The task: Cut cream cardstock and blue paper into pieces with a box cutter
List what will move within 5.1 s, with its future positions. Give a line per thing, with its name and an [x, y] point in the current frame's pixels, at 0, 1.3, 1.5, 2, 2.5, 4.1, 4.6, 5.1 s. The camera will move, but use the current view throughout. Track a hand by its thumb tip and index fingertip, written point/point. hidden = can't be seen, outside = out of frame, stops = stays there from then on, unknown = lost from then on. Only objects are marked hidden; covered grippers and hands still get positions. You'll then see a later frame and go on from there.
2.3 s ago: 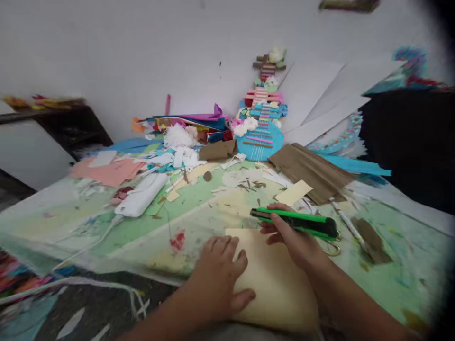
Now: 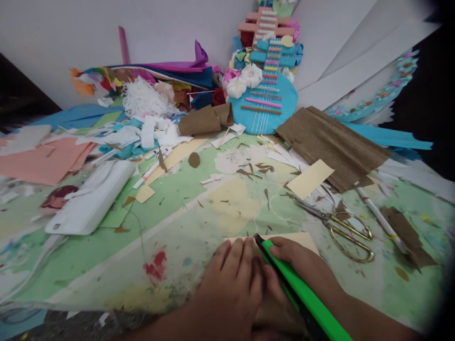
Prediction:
green box cutter: [302, 292] outside outside outside outside outside outside outside
large cream cardstock sheet: [274, 279] [280, 300] [280, 306] [276, 306] [276, 310] [274, 322] stops
left hand: [280, 336]/[258, 262] [257, 284]/[256, 250] [258, 287]/[256, 251] [254, 281]/[254, 248] [252, 280]/[254, 249] [248, 276]/[252, 246] stops
right hand: [271, 268]/[266, 254] [271, 304]/[275, 310] [272, 314]/[278, 324] outside outside outside outside outside

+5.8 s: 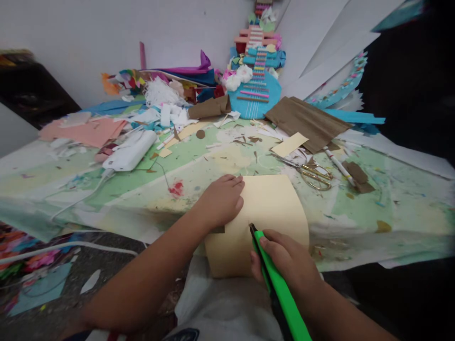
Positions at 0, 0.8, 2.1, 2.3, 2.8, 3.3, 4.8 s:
green box cutter: [279, 286] [268, 284] [275, 205] [276, 194] [272, 182] [341, 141] [263, 174]
large cream cardstock sheet: [257, 225] [258, 224] [262, 222] [263, 232] [261, 233] [230, 196] [230, 197]
left hand: [239, 196]/[243, 184] [239, 196]/[243, 184] [242, 187]/[245, 176] [217, 200]/[222, 190] [220, 257]/[225, 250] [192, 165]/[193, 160] [230, 181]/[231, 163]

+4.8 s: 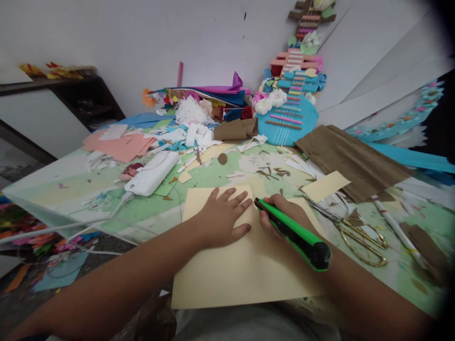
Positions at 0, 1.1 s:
green box cutter: [293, 233] [311, 260]
right hand: [263, 215]/[263, 211] [266, 235]/[271, 232]

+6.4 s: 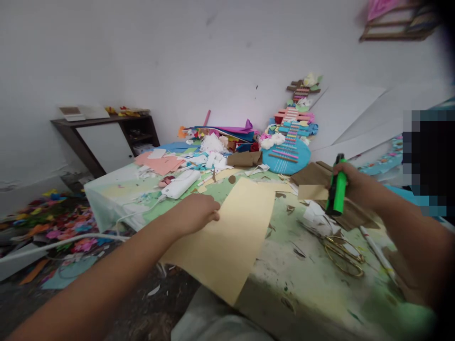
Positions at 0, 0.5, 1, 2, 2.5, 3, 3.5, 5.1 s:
green box cutter: hidden hidden hidden [282, 251] [285, 264] [283, 267] [286, 267] [307, 202]
large cream cardstock sheet: [231, 237] outside [260, 340] [284, 291] [297, 283] [296, 276] stops
cream cardstock rectangle: hidden hidden hidden [268, 247] [267, 258] [268, 254] [270, 261] [274, 262]
thin white paper scrap: hidden hidden hidden hidden [244, 253] [215, 214] stops
left hand: [218, 216]/[213, 220] outside [260, 320]/[261, 318] [258, 280]/[262, 260] [232, 248]/[229, 257] [268, 275]/[269, 260] [270, 262]/[265, 239] [271, 268]/[270, 251]

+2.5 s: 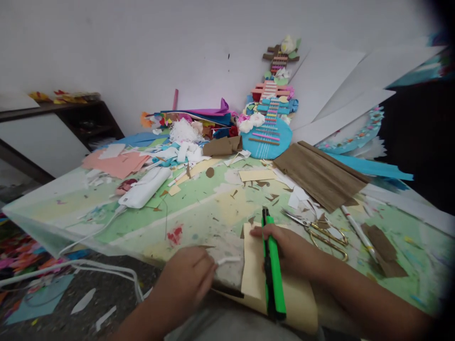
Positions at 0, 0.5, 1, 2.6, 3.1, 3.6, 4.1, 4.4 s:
green box cutter: [272, 265] [270, 273] [274, 272] [292, 193] [293, 209] [311, 206] [310, 217] [330, 240]
cream cardstock rectangle: [253, 262] [253, 259] [256, 266] [260, 266] stops
thin white paper scrap: [228, 260] [192, 219] stops
left hand: [211, 261]/[210, 270] [254, 285]/[254, 264] [256, 267]/[250, 239] [258, 273]/[255, 252] [259, 276]/[256, 253] [258, 274]/[255, 253] [255, 269]/[253, 251] [254, 270]/[254, 257]
right hand: [266, 260]/[255, 236] [262, 261]/[250, 247] [263, 263]/[257, 253] [282, 188]/[296, 183] [268, 200]/[272, 197] [287, 205]/[280, 203] [276, 209]/[275, 206] [283, 223]/[283, 212]

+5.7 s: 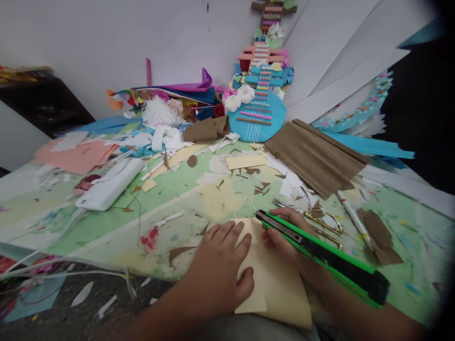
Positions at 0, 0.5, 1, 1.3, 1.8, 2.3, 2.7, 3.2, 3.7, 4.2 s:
green box cutter: [321, 254] [310, 263] [304, 265] [303, 265] [301, 267] [306, 263] [302, 266] [298, 277] [307, 307] [322, 333]
left hand: [252, 271]/[252, 238] [261, 278]/[257, 232] [261, 277]/[253, 227] [261, 278]/[253, 228] [261, 277]/[253, 227] [260, 277]/[253, 229] [261, 277]/[254, 228] [258, 269]/[254, 228] [253, 266]/[253, 231] [253, 267]/[252, 231]
right hand: [269, 228]/[272, 215] [266, 234]/[265, 219] [264, 236]/[262, 222] [265, 235]/[262, 222] [262, 237]/[260, 224] [264, 235]/[264, 223] [263, 236]/[261, 225] [260, 244]/[260, 236] [262, 260]/[262, 256] [267, 272]/[265, 262]

